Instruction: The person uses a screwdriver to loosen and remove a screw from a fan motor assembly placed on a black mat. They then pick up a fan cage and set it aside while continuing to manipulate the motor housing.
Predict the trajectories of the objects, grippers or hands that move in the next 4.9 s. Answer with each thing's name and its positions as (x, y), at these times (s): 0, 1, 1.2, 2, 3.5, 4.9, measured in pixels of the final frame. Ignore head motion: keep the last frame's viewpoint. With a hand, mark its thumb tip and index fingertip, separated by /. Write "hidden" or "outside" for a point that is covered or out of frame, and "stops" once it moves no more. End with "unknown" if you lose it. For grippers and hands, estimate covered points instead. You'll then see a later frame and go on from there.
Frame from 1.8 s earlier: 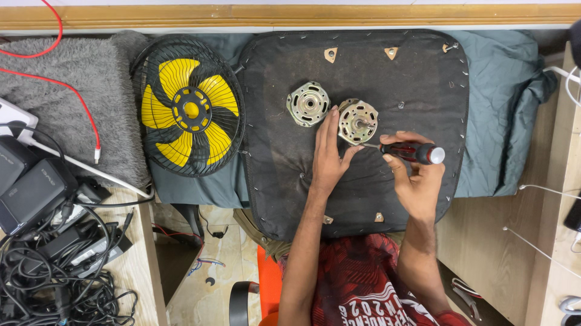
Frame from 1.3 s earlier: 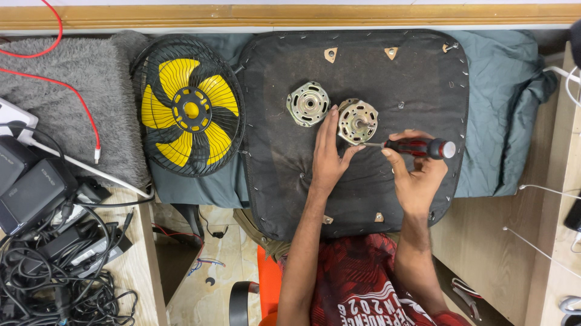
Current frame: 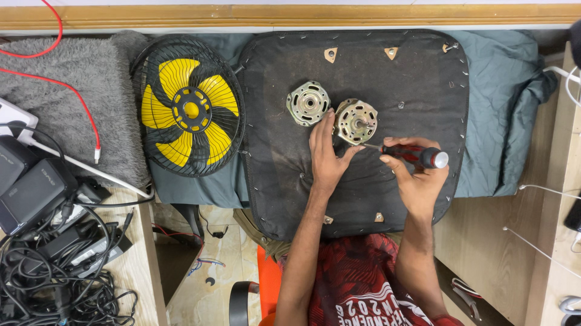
red and black screwdriver: (407, 152) (412, 150) (415, 144) (415, 152) (411, 156) (418, 134)
left hand: (364, 148)/(331, 114) (364, 148)/(332, 113) (365, 148)/(331, 113) (364, 148)/(332, 113) (370, 149)/(334, 111) (351, 127)/(352, 100)
right hand: (384, 154)/(405, 138) (388, 152)/(412, 135) (393, 154)/(416, 130) (386, 157)/(414, 135) (392, 159)/(415, 143) (434, 134)/(433, 126)

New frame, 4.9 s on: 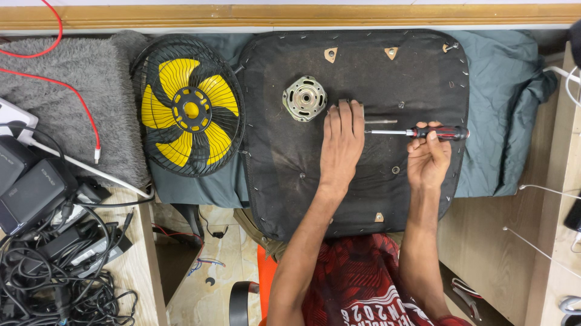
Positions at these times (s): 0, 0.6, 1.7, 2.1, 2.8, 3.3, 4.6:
metal fan motor with shaft: (349, 120) (361, 126) (363, 127) (364, 128) (350, 123) stops
left hand: (351, 125)/(352, 98) (373, 136)/(380, 114) (382, 158)/(388, 119) (376, 147)/(382, 118) (369, 144)/(362, 112) (369, 141)/(363, 112) (371, 144)/(364, 118)

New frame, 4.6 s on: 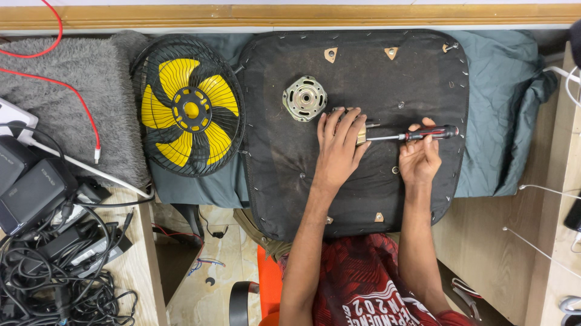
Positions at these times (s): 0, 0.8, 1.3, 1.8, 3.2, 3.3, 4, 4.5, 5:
right hand: (430, 137)/(427, 123) (429, 136)/(422, 137) (431, 135)/(425, 129) (438, 133)/(424, 120) stops

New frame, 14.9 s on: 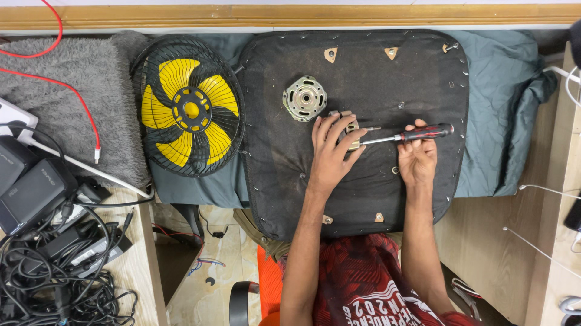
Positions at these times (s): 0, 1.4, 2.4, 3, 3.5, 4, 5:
metal fan motor with shaft: (343, 130) (342, 131) (343, 129) (345, 129) (348, 133) (341, 142) (336, 146)
left hand: (364, 149)/(365, 132) (362, 146)/(362, 133) (366, 143)/(363, 129) (371, 145)/(366, 131) (370, 148)/(371, 132) (357, 155)/(325, 132) (354, 157)/(325, 123)
right hand: (418, 141)/(419, 122) (423, 138)/(420, 124) (426, 142)/(419, 132) (431, 135)/(423, 127) (431, 137)/(424, 128) (444, 135)/(426, 129) (430, 134)/(416, 125)

